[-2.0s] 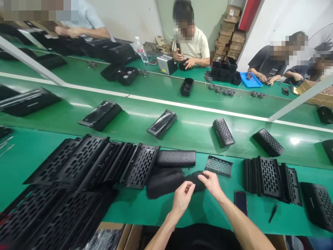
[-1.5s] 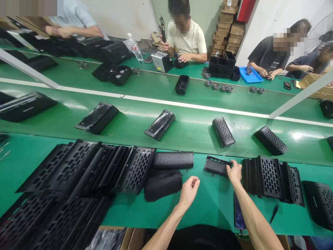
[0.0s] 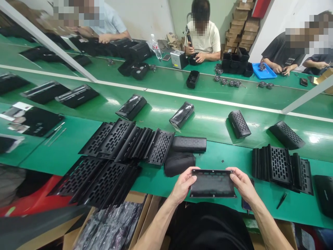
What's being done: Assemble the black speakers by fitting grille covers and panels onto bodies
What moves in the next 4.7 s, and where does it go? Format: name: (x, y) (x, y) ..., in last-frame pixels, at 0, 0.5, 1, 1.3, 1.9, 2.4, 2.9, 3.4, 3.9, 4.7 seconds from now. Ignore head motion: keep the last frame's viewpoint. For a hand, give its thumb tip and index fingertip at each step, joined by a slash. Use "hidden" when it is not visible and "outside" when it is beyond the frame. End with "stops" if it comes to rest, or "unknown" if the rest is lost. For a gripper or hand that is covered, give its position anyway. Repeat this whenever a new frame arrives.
black speaker body: (182, 115) (182, 115) (182, 115) (182, 115) (199, 129) (220, 144) (205, 174) (202, 176) (200, 162) (206, 163)
curved black perforated grille cover: (213, 183) (213, 185) (211, 184) (199, 190) (186, 181) (175, 174) (196, 178) hidden hidden hidden
black mesh cloth sheet: (213, 184) (213, 186) (211, 185) (199, 190) (187, 181) (177, 173) hidden hidden hidden hidden
left hand: (198, 176)/(199, 170) (196, 183)/(199, 169) (186, 171)/(197, 171) (193, 167)/(207, 182) unknown
right hand: (229, 173)/(225, 170) (229, 175)/(226, 170) (230, 170)/(226, 168) (209, 162)/(207, 162) unknown

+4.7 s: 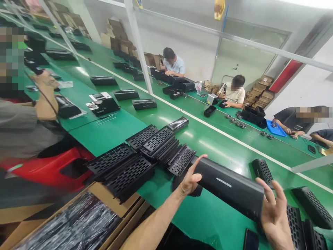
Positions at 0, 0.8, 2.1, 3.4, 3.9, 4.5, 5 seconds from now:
black speaker body: (229, 186) (218, 196) (211, 219) hidden (250, 170) stops
curved black perforated grille cover: hidden hidden (210, 222) hidden (251, 169) stops
curved black perforated grille cover: (182, 160) (182, 160) (182, 160) (181, 161) (180, 159) (186, 168) (225, 204)
curved black perforated grille cover: hidden hidden hidden hidden hidden (187, 170) (225, 207)
left hand: (202, 175)/(210, 157) (205, 195)/(204, 172) (206, 193)/(205, 190) (169, 172)/(166, 173) (173, 168)/(172, 164) (172, 177)/(168, 173) (214, 198)/(212, 191)
right hand: (249, 209)/(260, 180) (237, 212)/(243, 186) (236, 211)/(233, 206) unknown

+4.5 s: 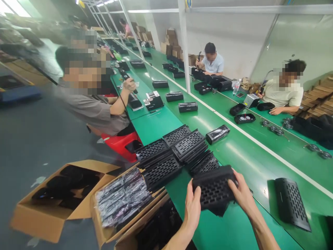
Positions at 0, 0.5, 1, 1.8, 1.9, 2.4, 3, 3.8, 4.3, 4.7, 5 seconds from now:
curved black perforated grille cover: (214, 188) outside outside outside outside outside outside outside outside stops
curved black perforated grille cover: (214, 192) outside (263, 242) stops
black mesh cloth sheet: (215, 200) (215, 200) (217, 202) (217, 200) (216, 200) (225, 210) outside outside outside outside outside
left hand: (197, 187)/(193, 180) (240, 230)/(238, 218) (201, 181)/(202, 184) (219, 208)/(215, 212) (218, 208)/(215, 210) (217, 223)/(213, 227) (235, 228)/(234, 223) (238, 225)/(227, 225) (238, 231)/(234, 225) (236, 229)/(233, 226) (235, 232)/(233, 224)
right hand: (230, 181)/(229, 170) outside outside outside outside (219, 214)/(218, 216) outside outside outside outside outside

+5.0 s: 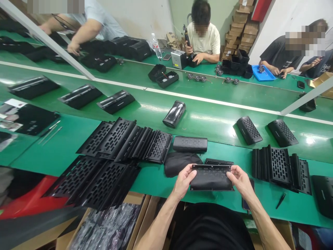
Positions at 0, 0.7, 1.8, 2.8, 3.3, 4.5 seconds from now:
black mesh cloth sheet: (211, 180) (211, 180) (210, 176) (212, 173) stops
left hand: (197, 170)/(198, 166) (196, 173)/(197, 167) (196, 176)/(197, 162) (199, 172)/(198, 160) (198, 173)/(197, 158) (193, 168)/(197, 161)
right hand: (226, 171)/(229, 172) (227, 173)/(229, 170) (225, 173)/(226, 163) (227, 166)/(228, 160) (225, 165)/(227, 160) (227, 163)/(225, 163)

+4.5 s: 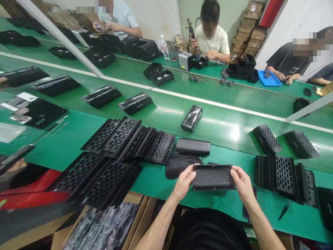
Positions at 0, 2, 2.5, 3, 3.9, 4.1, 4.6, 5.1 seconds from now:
black speaker body: (192, 118) hidden hidden hidden (187, 190) (184, 189) (191, 180) (187, 168)
curved black perforated grille cover: (213, 177) (167, 176) (177, 169) (193, 173) (188, 186) (186, 185) hidden hidden
black mesh cloth sheet: (213, 177) (167, 176) (177, 169) (193, 173) hidden hidden hidden hidden
left hand: (196, 172)/(199, 165) (150, 169)/(178, 161) (160, 163)/(186, 155) (176, 172)/(201, 159) (179, 184)/(199, 154) (179, 185)/(198, 154) (185, 173)/(199, 149) (182, 168)/(193, 140)

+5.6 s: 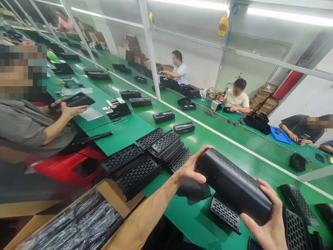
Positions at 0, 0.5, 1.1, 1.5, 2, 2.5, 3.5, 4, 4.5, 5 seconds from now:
black speaker body: (233, 185) (225, 190) (224, 196) (221, 202) (218, 220) (223, 226) (248, 173) (251, 176) stops
curved black perforated grille cover: hidden hidden hidden (219, 213) (217, 223) (223, 226) (248, 172) (252, 176) stops
black mesh cloth sheet: (194, 191) (194, 191) (194, 191) (194, 191) (194, 191) (194, 191) (193, 190) (193, 191) (198, 213) (221, 227)
right hand: (247, 213)/(266, 187) (235, 204)/(236, 175) (241, 211)/(247, 189) (236, 219)/(242, 195) (241, 220)/(239, 208) (245, 228)/(242, 217) (253, 179)/(253, 184) (245, 190)/(247, 190) (215, 218)/(212, 197) (230, 225)/(231, 230)

